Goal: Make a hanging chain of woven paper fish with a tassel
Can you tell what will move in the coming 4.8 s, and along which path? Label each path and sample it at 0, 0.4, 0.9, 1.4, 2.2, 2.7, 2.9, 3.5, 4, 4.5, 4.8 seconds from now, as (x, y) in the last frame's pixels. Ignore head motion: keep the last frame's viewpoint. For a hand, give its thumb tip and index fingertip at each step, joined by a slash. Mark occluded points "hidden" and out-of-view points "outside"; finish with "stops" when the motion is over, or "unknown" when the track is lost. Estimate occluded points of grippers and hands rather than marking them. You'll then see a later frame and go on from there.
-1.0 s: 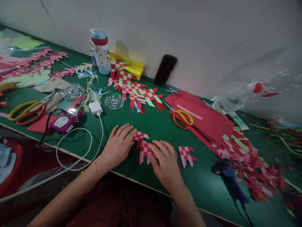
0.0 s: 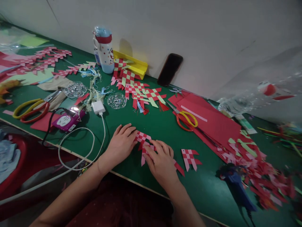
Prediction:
joined pair of red-pink woven paper fish: (143, 143) (144, 143) (146, 146) (148, 148) (145, 147) (147, 146) (147, 145) (151, 137) (149, 136) stops
left hand: (135, 139)/(138, 132) (134, 137)/(139, 131) (133, 135)/(138, 133) (139, 139)/(143, 135) (139, 143)/(146, 133) (141, 145)/(145, 123) (143, 144)/(146, 123) (152, 139)/(146, 122) (152, 137)/(144, 121) (151, 138)/(145, 125) (151, 138)/(143, 122)
right hand: (146, 153)/(144, 146) (147, 152)/(144, 145) (166, 152)/(163, 144) (156, 150)/(160, 134) (151, 144)/(145, 128) (150, 143)/(147, 127) (150, 141)/(149, 126) (154, 142)/(159, 127) (154, 142)/(159, 127) (159, 139)/(156, 136) (157, 140)/(156, 137)

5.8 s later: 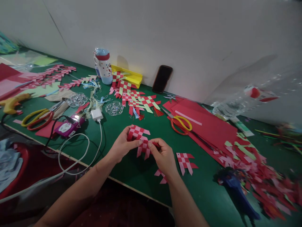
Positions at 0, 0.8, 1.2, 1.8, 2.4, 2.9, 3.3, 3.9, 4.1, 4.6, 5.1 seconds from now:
joined pair of red-pink woven paper fish: (141, 139) (144, 147) (144, 145) (143, 143) (143, 143) (128, 135) (126, 136) (147, 145) (142, 141) stops
white charger with cable: (97, 115) (97, 115) (97, 115) (97, 115) (97, 115) (97, 115) (97, 115) (97, 115) (97, 115) (95, 112) (91, 119)
left hand: (144, 140)/(138, 130) (142, 148)/(142, 130) (144, 145)/(141, 129) (144, 141)/(138, 128) (143, 141)/(138, 129) (122, 129)/(119, 120) (120, 132)/(118, 122) (142, 143)/(143, 132) (131, 158)/(134, 154) (110, 173)/(97, 181) (46, 165)/(51, 166)
right hand: (149, 143)/(148, 145) (149, 144)/(151, 151) (149, 144)/(149, 150) (148, 144)/(148, 150) (148, 143)/(147, 149) (156, 140)/(150, 136) (115, 179)/(124, 157) (146, 207)/(142, 184) (157, 180)/(147, 168) (88, 119)/(97, 106) (89, 123)/(87, 115)

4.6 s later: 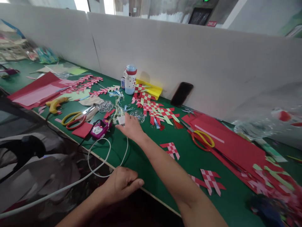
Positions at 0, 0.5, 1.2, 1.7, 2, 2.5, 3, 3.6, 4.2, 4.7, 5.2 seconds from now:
white charger with cable: (122, 120) (120, 126) (104, 132) (98, 133) (110, 133) (104, 122) (97, 124) (90, 123) (94, 126) (96, 125) (96, 127)
purple power strip: (100, 129) (100, 129) (100, 129) (100, 129) (98, 128) (87, 129) (87, 129) (96, 130) (102, 129) (103, 128) (99, 130)
left hand: (141, 181)/(128, 187) (83, 164)/(85, 165) (94, 133)/(94, 125) (97, 136)/(97, 129) (94, 136)/(93, 128) (85, 121)/(88, 121) (87, 115)/(88, 113) (95, 128)/(91, 118) (96, 127)/(91, 127) (97, 128)/(92, 129) unknown
right hand: (117, 126)/(124, 115) (121, 130)/(118, 122) (107, 127)/(109, 127) (104, 136)/(98, 129) (110, 137)/(110, 130) (105, 123)/(107, 119) (102, 125)/(99, 118) (97, 123)/(91, 122) (128, 133)/(122, 130) (170, 153)/(166, 149) (218, 192)/(211, 185)

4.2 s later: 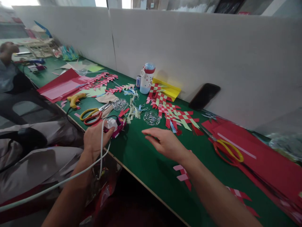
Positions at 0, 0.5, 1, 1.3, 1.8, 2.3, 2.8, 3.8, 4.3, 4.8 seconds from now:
joined pair of red-pink woven paper fish: (184, 172) (184, 172) (184, 172) (184, 172) (197, 170) (192, 167) (194, 171) (190, 170) (190, 169) (190, 166)
single red-pink woven paper fish: (219, 206) (219, 206) (219, 206) (219, 206) (221, 211) (215, 209) (218, 211) (213, 219) (209, 203) (209, 199)
right hand: (147, 136)/(140, 133) (195, 165)/(188, 160) (258, 224)/(245, 212) outside/(263, 224) (229, 212)/(222, 196) (220, 210)/(213, 196) (230, 214)/(217, 199) (223, 215)/(213, 201) (218, 197)/(208, 187) (219, 198)/(209, 187)

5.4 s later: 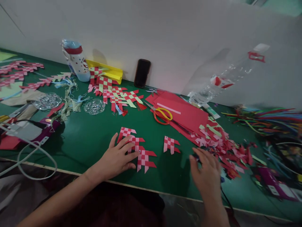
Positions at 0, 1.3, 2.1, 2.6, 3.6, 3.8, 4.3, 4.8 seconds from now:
blue hot glue gun: (208, 161) (242, 181) (214, 176) (208, 177) (231, 198) (249, 218) (242, 213) (190, 177)
left hand: (135, 165)/(138, 154) (138, 152)/(139, 148) (189, 154)/(187, 147) (190, 153)/(194, 150) (197, 149)/(194, 148) (211, 156)/(207, 152) (208, 143)/(203, 143) (138, 154)/(138, 145)
right hand: (191, 156)/(191, 149) (228, 175)/(224, 171) (209, 180)/(202, 175) (203, 182)/(196, 175) (224, 201)/(216, 193) (239, 218)/(229, 208) (234, 215)/(226, 206) (186, 184)/(179, 178)

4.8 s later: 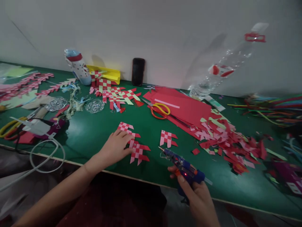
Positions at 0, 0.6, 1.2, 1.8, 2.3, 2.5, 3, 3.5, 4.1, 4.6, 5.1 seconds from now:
single red-pink woven paper fish: (139, 152) (139, 152) (139, 156) (138, 157) (136, 154) (136, 154) (137, 154) (137, 153) (137, 153) (138, 153) (138, 161)
blue hot glue gun: (184, 168) (173, 160) (173, 167) (180, 175) (170, 176) (170, 176) (171, 176) (171, 176) (171, 176) (173, 178) (188, 164)
left hand: (133, 147)/(134, 139) (133, 148)/(133, 144) (131, 153)/(138, 152) (128, 158)/(136, 157) (129, 160)/(139, 159) (130, 160)/(141, 160) (131, 161)/(142, 159) (132, 160)/(142, 159) (132, 160)/(143, 158) (133, 160)/(143, 158) (129, 154)/(132, 144)
right hand: (178, 174)/(174, 169) (166, 166)/(164, 163) (174, 174)/(166, 165) (180, 183)/(173, 170) (171, 182)/(165, 170) (171, 182)/(165, 170) (170, 181)/(168, 167) (169, 181)/(167, 167) (171, 179)/(168, 168) (170, 185)/(168, 168) unknown

